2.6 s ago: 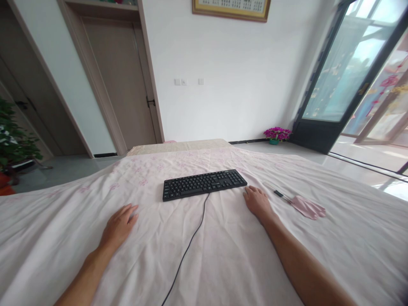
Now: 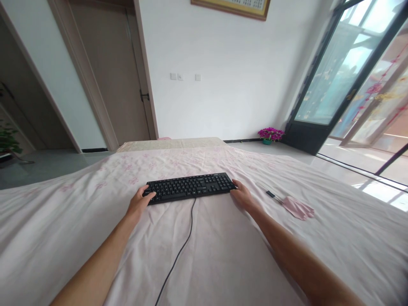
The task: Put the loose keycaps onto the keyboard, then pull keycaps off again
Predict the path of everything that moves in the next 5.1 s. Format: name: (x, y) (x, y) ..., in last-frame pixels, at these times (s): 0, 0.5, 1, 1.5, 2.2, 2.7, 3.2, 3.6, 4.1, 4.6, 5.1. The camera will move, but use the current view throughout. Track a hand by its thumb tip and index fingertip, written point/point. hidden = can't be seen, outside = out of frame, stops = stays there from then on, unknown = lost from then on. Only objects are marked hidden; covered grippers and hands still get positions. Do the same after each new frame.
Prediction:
black wired keyboard: (190, 187) (169, 202) (169, 202) (169, 201) (168, 201) (168, 201) (168, 201) (174, 200) stops
right hand: (235, 191)/(231, 180) (221, 203)/(218, 191) (221, 203)/(216, 191) (221, 203)/(216, 192) (221, 203)/(216, 192) (220, 202)/(216, 192) stops

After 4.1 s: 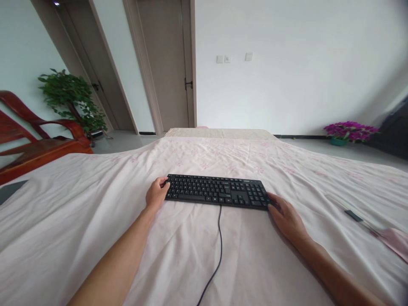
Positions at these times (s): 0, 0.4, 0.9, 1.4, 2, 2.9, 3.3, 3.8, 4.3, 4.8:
left hand: (168, 183)/(167, 179) (170, 185)/(169, 179) (173, 189)/(171, 178) (178, 189)/(170, 179) (182, 190)/(170, 178) stops

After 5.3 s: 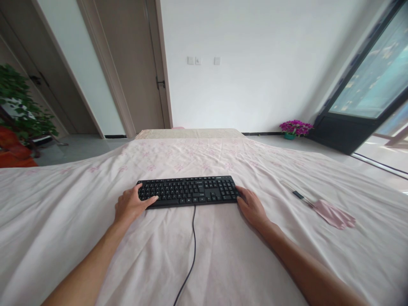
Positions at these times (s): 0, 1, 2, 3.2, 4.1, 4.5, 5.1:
left hand: (155, 195)/(140, 185) (154, 195)/(140, 185) (147, 192)/(140, 185) (138, 191)/(140, 184) (131, 193)/(136, 183) stops
right hand: (240, 198)/(236, 187) (240, 197)/(236, 187) (240, 197)/(236, 187) (253, 194)/(250, 186) (252, 194)/(248, 187) (256, 195)/(250, 188) (296, 195)/(294, 186)

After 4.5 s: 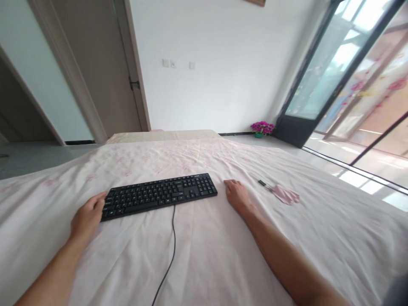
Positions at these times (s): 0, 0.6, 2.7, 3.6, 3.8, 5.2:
white brush with teal bristles: (258, 178) hidden (229, 164) (186, 170) (161, 166) (137, 179)
right hand: (229, 187)/(225, 182) (260, 183)/(258, 176) (226, 164)/(227, 169) (182, 169)/(187, 172) (159, 167)/(160, 170) (134, 179)/(134, 182)

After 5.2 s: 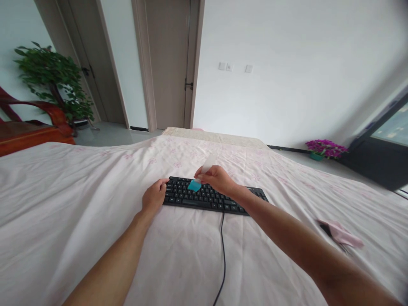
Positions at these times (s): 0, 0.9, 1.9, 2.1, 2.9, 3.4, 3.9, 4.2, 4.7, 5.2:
white brush with teal bristles: (200, 177) (186, 185) (219, 182) (212, 169) (241, 182) (248, 185) (265, 194) (259, 180) (268, 183) hidden
right hand: (199, 177)/(197, 179) (183, 188)/(182, 192) (214, 175)/(214, 178) (210, 168)/(210, 170) (241, 179)/(241, 182) (249, 186)/(248, 189) (262, 190)/(263, 195) (262, 180)/(258, 177) (271, 179)/(268, 178) unknown

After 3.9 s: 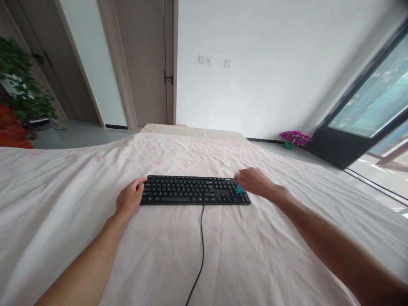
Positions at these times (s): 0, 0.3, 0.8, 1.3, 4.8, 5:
white brush with teal bristles: (239, 183) (235, 171) (243, 172) hidden hidden hidden
right hand: (237, 179)/(238, 183) (237, 170)/(234, 168) (245, 169)/(243, 168) unknown

